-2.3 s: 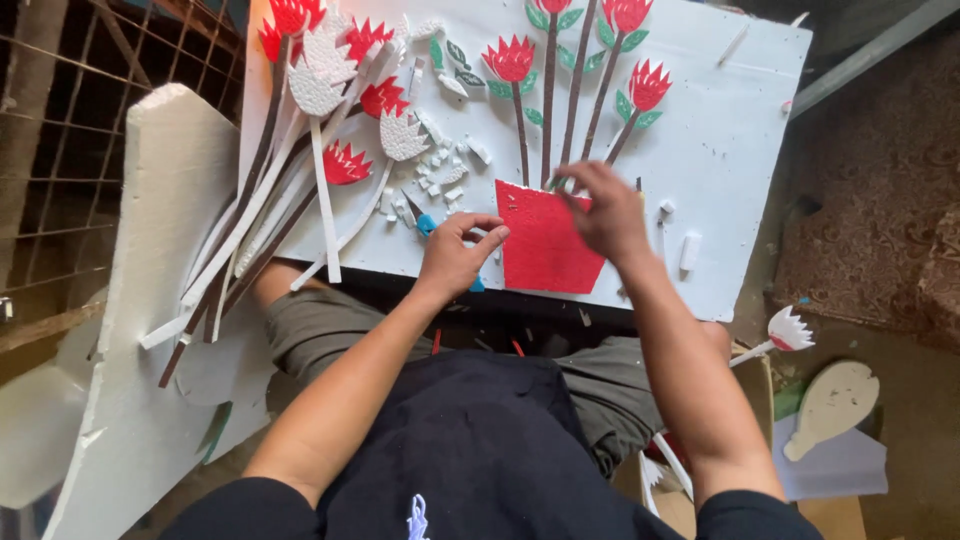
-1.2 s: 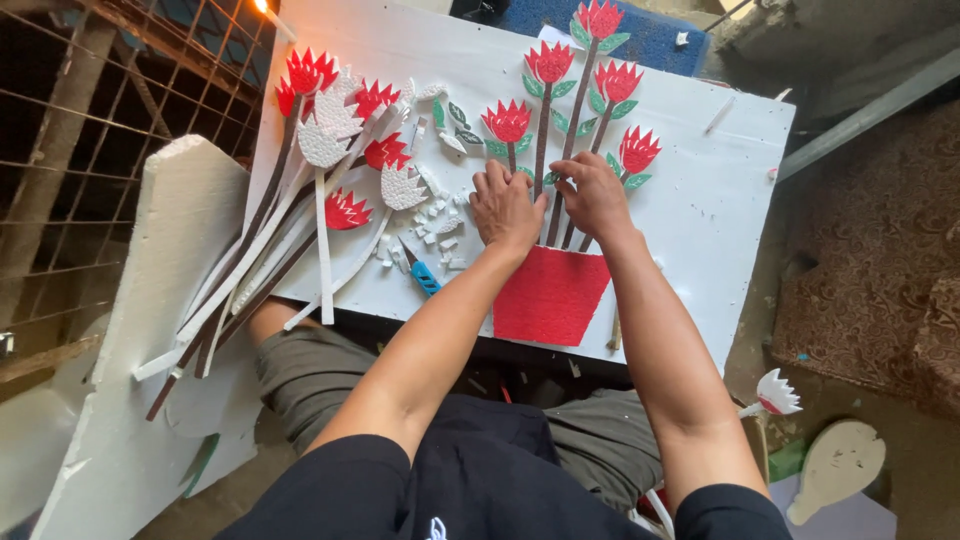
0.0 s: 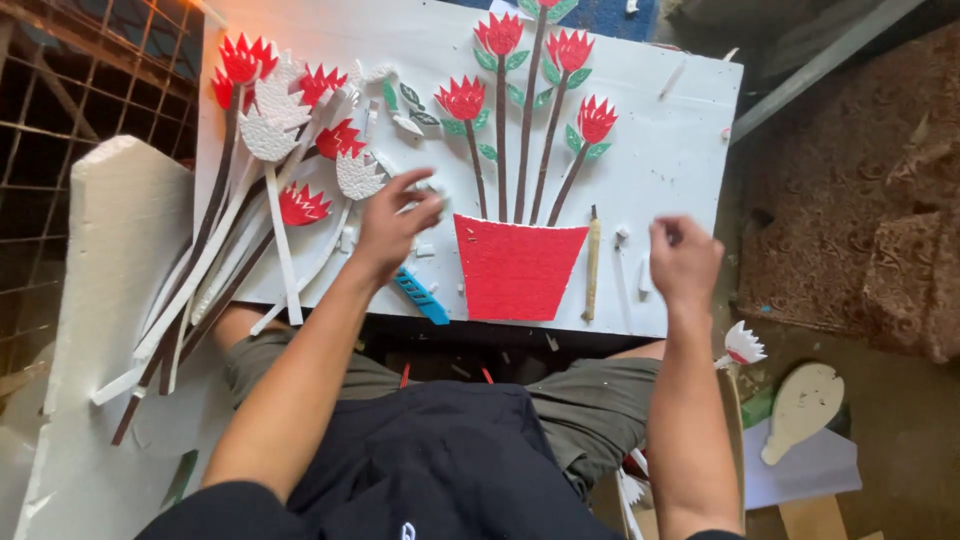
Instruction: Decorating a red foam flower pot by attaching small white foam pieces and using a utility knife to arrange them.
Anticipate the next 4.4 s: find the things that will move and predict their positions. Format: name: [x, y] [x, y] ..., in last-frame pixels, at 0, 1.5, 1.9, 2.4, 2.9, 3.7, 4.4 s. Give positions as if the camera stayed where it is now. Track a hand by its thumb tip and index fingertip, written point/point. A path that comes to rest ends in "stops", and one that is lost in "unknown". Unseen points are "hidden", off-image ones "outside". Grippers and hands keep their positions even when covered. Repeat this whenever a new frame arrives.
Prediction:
thin translucent glue stick: hidden [199, 4] [192, 7] [319, 140] [410, 268] [440, 276] [502, 242]
small green foam leaf: [435, 187] [388, 257] [389, 256] [398, 258] [400, 250] [412, 248] [462, 221]
left hand: [440, 199]/[432, 167] [389, 265]/[389, 249] [392, 264]/[390, 249] [397, 259]/[389, 250] [393, 250]/[395, 241] [407, 251]/[407, 239] [460, 216]/[451, 223]
right hand: [655, 225]/[657, 222] [257, 33]/[237, 22] [221, 20]/[219, 9] [338, 157]/[331, 138] [425, 278]/[422, 267] [452, 279]/[453, 280] [506, 251]/[500, 247]

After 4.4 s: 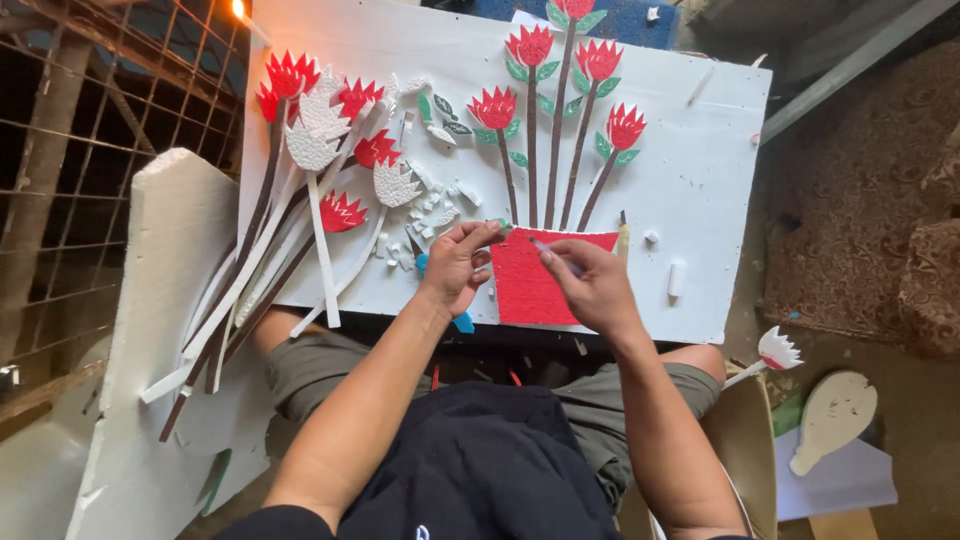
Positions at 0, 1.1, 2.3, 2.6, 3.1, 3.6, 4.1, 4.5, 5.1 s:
thin translucent glue stick: [542, 247] [553, 249] hidden hidden [684, 234] stops
small green foam leaf: [499, 226] [512, 242] [562, 205] [560, 161] [548, 154] [547, 158] stops
left hand: [498, 222]/[489, 229] [511, 241]/[502, 246] [564, 209]/[537, 179] [531, 192]/[517, 188] [546, 183]/[524, 183] [540, 182]/[527, 182] stops
right hand: [544, 256]/[538, 252] [557, 257]/[562, 256] [569, 214]/[551, 192] [567, 172]/[558, 155] [554, 163]/[545, 147] stops

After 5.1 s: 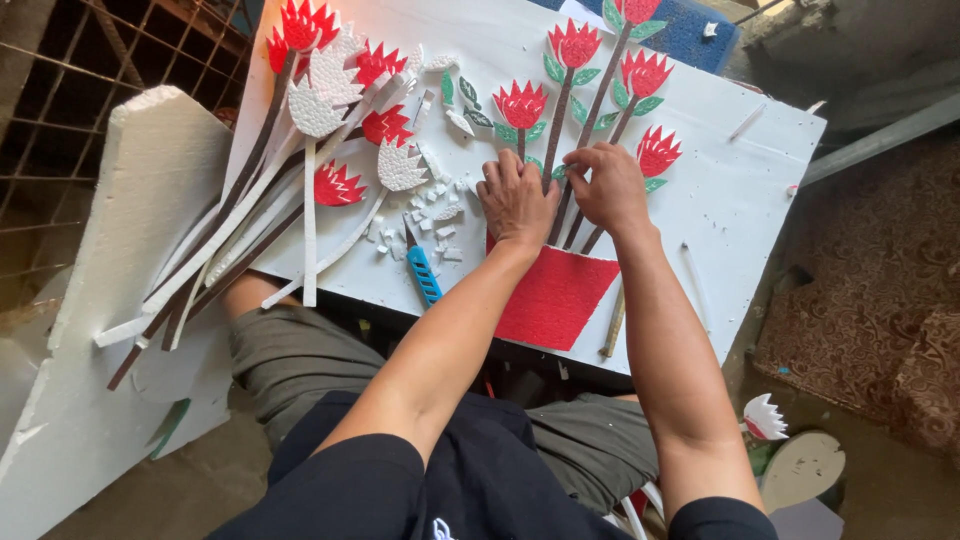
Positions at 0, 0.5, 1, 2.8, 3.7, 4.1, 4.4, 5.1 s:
small green foam leaf: [447, 87] [447, 87] [447, 87] [447, 87] hidden hidden [415, 92] [334, 260]
left hand: [552, 184]/[535, 191] [549, 183]/[537, 191] [555, 196]/[525, 195] outside/[28, 503] [286, 469]/[299, 441] [246, 444]/[257, 417] [270, 435]/[285, 410] [345, 248]/[345, 239]
right hand: [571, 174]/[565, 161] [619, 196]/[625, 178] [646, 345]/[649, 333] [609, 352]/[607, 351] [444, 73]/[445, 42] [436, 86]/[438, 70] [442, 111]/[443, 73] [417, 201]/[413, 177]

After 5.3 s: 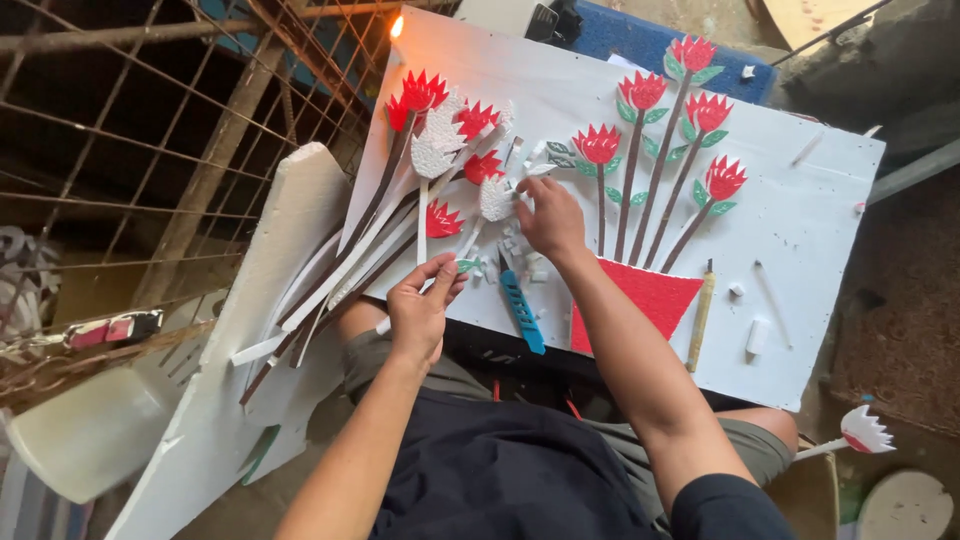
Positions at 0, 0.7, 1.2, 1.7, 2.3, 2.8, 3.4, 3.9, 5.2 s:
blue utility knife: [519, 306] [519, 306] [519, 306] [519, 306] [519, 306] [533, 278] [525, 346] [515, 344] [520, 326]
small green foam leaf: [466, 266] [497, 291] [464, 281] [519, 287] [495, 308] [491, 302] [492, 303] [493, 303] [499, 299]
small green foam leaf: hidden [591, 251] [526, 247] [562, 302] [525, 327] [520, 321] stops
left hand: [453, 265]/[451, 256] [480, 291]/[481, 281] [432, 279]/[438, 265] [495, 276]/[502, 261] [483, 292]/[484, 279] [485, 295]/[486, 275] [483, 302]/[484, 275] [471, 292]/[475, 277] [502, 295]/[504, 282]
right hand: [519, 202]/[518, 189] [558, 257]/[563, 230] [494, 251]/[494, 216] [526, 291]/[521, 268] [522, 301]/[512, 299] [530, 311]/[543, 285] [519, 377]/[530, 352] [510, 374]/[520, 347] [521, 345]/[521, 323]

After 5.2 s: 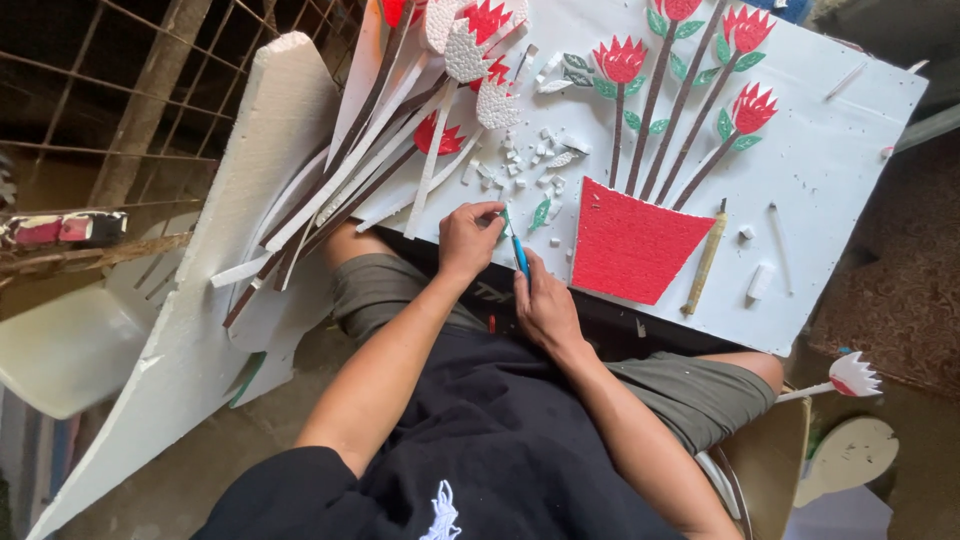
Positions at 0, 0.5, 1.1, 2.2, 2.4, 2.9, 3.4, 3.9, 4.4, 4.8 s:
blue utility knife: [519, 253] [521, 252] [522, 250] [538, 274] [542, 273] [549, 275] [664, 221] [750, 217] [770, 305] [760, 331]
small green foam leaf: [502, 216] [503, 219] [502, 221] [501, 228] [500, 223] [506, 223] [619, 233] [665, 154] [695, 120] [685, 130]
left hand: [500, 221]/[503, 208] [499, 222]/[504, 210] [500, 222]/[503, 209] [495, 229]/[493, 213] [485, 226]/[486, 213] [504, 235]/[503, 218] [618, 251]/[618, 228] [667, 175]/[669, 139] [686, 128]/[702, 112] [691, 122]/[702, 122]
right hand: [518, 274]/[520, 252] [522, 273]/[524, 252] [523, 269]/[524, 250] [541, 296]/[538, 273] [545, 295]/[542, 272] [549, 295]/[548, 269] [633, 228]/[637, 226] [715, 222]/[720, 219] [740, 304]/[741, 301] [734, 329]/[732, 325]

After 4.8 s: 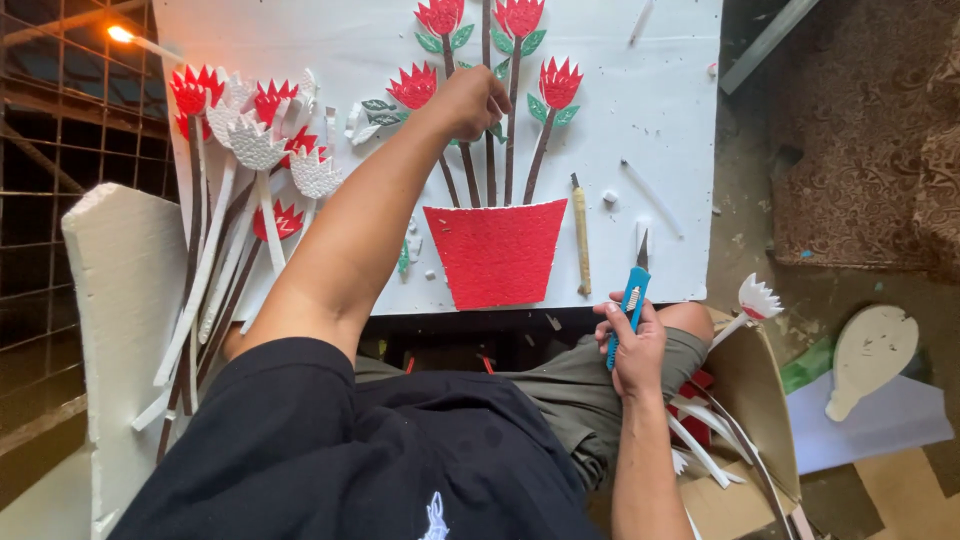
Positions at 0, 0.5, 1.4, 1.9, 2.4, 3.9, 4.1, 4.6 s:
blue utility knife: [633, 297] [627, 295] [555, 190] [474, 225] [402, 302] [396, 294] [396, 297] [410, 306]
small green foam leaf: [497, 131] [497, 132] [507, 185] [432, 230] [379, 272] [381, 272] [380, 268] [376, 276]
left hand: [497, 122]/[510, 117] [494, 120]/[504, 108] [501, 179]/[516, 147] [435, 236]/[425, 217] [373, 277]/[372, 265] stops
right hand: [611, 303]/[612, 298] [607, 302]/[607, 297] [518, 201]/[530, 200] [438, 242]/[453, 243] [406, 323]/[407, 298] [402, 315]/[400, 287] [404, 318]/[402, 290] [423, 331]/[418, 303]

